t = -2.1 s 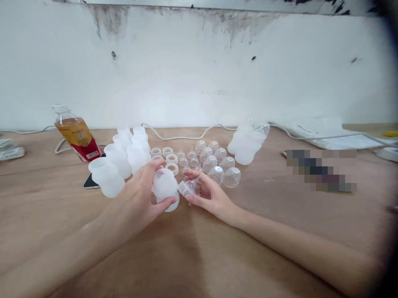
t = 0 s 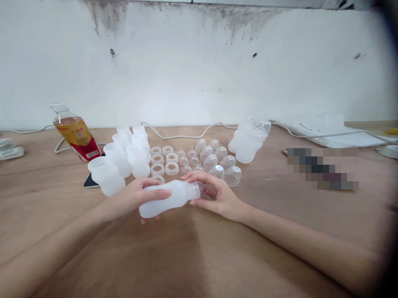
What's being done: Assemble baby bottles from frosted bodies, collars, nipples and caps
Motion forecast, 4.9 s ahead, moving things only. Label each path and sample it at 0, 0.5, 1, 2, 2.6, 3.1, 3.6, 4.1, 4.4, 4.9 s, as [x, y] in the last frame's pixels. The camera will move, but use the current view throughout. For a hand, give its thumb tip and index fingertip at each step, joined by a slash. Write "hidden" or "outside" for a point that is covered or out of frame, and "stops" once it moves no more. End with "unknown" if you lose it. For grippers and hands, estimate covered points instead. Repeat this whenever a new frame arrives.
frosted baby bottle body: [165, 198] [168, 195] [167, 189] [167, 188] [167, 187] [165, 188] [163, 198] [164, 204] [168, 194] [166, 193]
clear collar with fitted nipple: [197, 190] [199, 190] [199, 188] [197, 185] [196, 185] [196, 185] [197, 197] [198, 204] [199, 190] [197, 186]
left hand: [174, 191]/[172, 198] [169, 202]/[174, 185] [171, 193]/[169, 174] [167, 199]/[177, 179] [165, 194]/[174, 183] [168, 198]/[174, 180] [170, 189]/[171, 196] [173, 189]/[176, 203] [173, 204]/[176, 183] [168, 201]/[174, 184]
right hand: [193, 203]/[187, 182] [191, 198]/[186, 182] [192, 201]/[187, 180] [192, 198]/[186, 176] [189, 199]/[185, 174] [189, 199]/[184, 176] [193, 207]/[186, 187] [193, 214]/[188, 195] [189, 204]/[190, 187] [187, 195]/[189, 191]

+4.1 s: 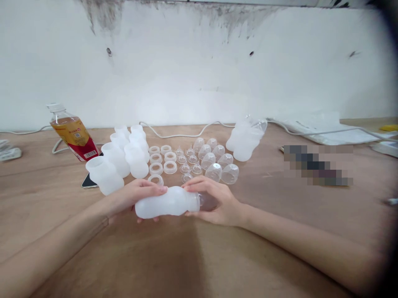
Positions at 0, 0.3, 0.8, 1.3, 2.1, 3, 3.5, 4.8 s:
frosted baby bottle body: [162, 203] [166, 193] [164, 191] [165, 188] [159, 178] [159, 180] [163, 185] [169, 186]
clear collar with fitted nipple: [196, 202] [197, 188] [194, 184] [188, 175] [176, 163] [178, 167] [185, 174] [196, 172]
clear dome cap: [229, 174] [229, 174] [229, 174] [229, 174] [223, 156] [197, 162] [195, 171] [203, 168]
left hand: [171, 188]/[174, 202] [171, 203]/[174, 182] [167, 199]/[172, 182] [167, 198]/[163, 179] [160, 186]/[156, 172] [161, 186]/[158, 173] [165, 193]/[162, 176] [167, 198]/[165, 175]
right hand: [191, 211]/[186, 193] [187, 202]/[187, 185] [184, 193]/[187, 189] [221, 159]/[228, 156] [227, 159]/[225, 151] [209, 166]/[199, 154] [202, 177]/[191, 162] [205, 176]/[195, 157]

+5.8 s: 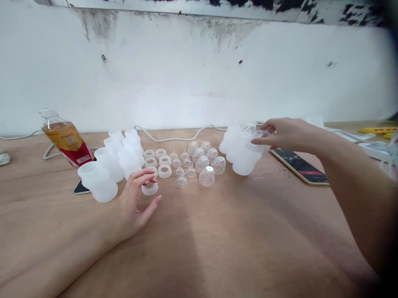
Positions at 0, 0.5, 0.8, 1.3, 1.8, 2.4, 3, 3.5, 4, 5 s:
translucent collar ring: [150, 188] [150, 188] [150, 188] [150, 188] [150, 188] [150, 188] [149, 187] [158, 193] [159, 195] [169, 187]
clear silicone nipple: [182, 181] [182, 181] [182, 181] [182, 181] [182, 181] [182, 181] [180, 182] [178, 189] [178, 195] [180, 185]
left hand: [156, 194]/[157, 177] [157, 194]/[159, 178] [156, 194]/[159, 179] [163, 210]/[171, 185] [169, 233]/[177, 195] [169, 233]/[176, 195] [154, 197]/[159, 186] [161, 205]/[168, 185] [160, 203]/[164, 186] [170, 195]/[172, 175]
right hand: [252, 141]/[260, 135] [254, 141]/[262, 135] [251, 141]/[262, 135] [221, 150]/[225, 131] [175, 232]/[171, 196] [176, 231]/[171, 197] [188, 196]/[179, 184] [187, 198]/[176, 190] [183, 201]/[175, 196] [182, 185]/[178, 179]

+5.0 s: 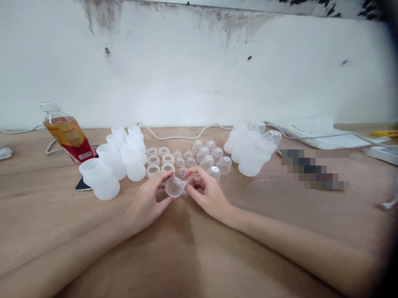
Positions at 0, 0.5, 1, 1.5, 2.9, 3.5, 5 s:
translucent collar ring: [173, 187] [177, 192] [178, 193] [179, 191] [176, 195] [175, 196] [177, 201]
clear silicone nipple: [185, 185] [181, 192] [181, 191] [180, 190] [176, 191] stops
left hand: [174, 195]/[176, 174] [175, 198]/[183, 181] [176, 199]/[184, 183] [178, 199]/[184, 189] [169, 198]/[170, 194] [168, 197]/[171, 196] [173, 197]/[179, 195]
right hand: [186, 185]/[183, 179] [181, 192]/[182, 183] [178, 189]/[177, 182] [179, 189]/[167, 185] [183, 199]/[171, 187] [184, 199]/[171, 189] [184, 197]/[177, 191]

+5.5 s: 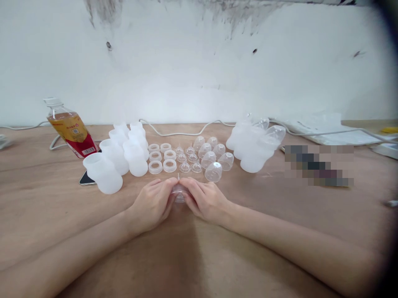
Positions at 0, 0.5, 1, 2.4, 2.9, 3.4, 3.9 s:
translucent collar ring: [179, 195] [179, 195] [178, 194] [178, 194] [179, 191] [175, 185] [176, 185]
clear silicone nipple: [179, 188] [179, 188] [178, 187] [178, 187] [179, 184] [179, 179] [179, 180]
left hand: [174, 192]/[182, 187] [173, 191]/[178, 191] [170, 191]/[174, 195] [171, 194]/[175, 193] [167, 191]/[175, 189] [158, 187]/[162, 171] [105, 171]/[92, 151]
right hand: [185, 192]/[177, 187] [185, 190]/[180, 189] [187, 193]/[178, 193] [185, 195]/[175, 188] [184, 195]/[177, 183] [176, 191]/[175, 179] [176, 194]/[178, 182]

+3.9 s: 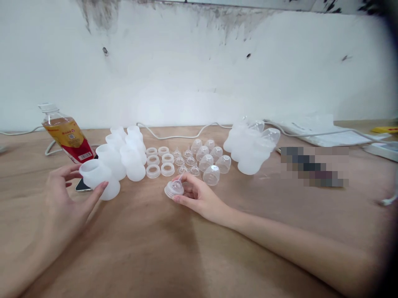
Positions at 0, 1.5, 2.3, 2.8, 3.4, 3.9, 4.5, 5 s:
translucent collar ring: [173, 190] [187, 174] [186, 184] [184, 187] [183, 189] stops
clear silicone nipple: [177, 185] [194, 170] [194, 184] [192, 186] [192, 189] stops
frosted baby bottle body: [100, 180] [164, 185] [161, 188] [161, 191] [159, 194] [159, 195] [158, 195] [160, 192]
left hand: [102, 178]/[88, 158] [165, 192]/[167, 174] [162, 197]/[168, 177] [164, 199]/[166, 178] [165, 201]/[169, 177] [166, 203]/[169, 180] [166, 202]/[170, 180] [166, 199]/[171, 181]
right hand: [174, 199]/[176, 187] [189, 176]/[191, 171] [182, 192]/[179, 177] [180, 196]/[177, 178] [179, 199]/[176, 181] [179, 198]/[176, 181] [179, 200]/[175, 180] [178, 192]/[175, 184]

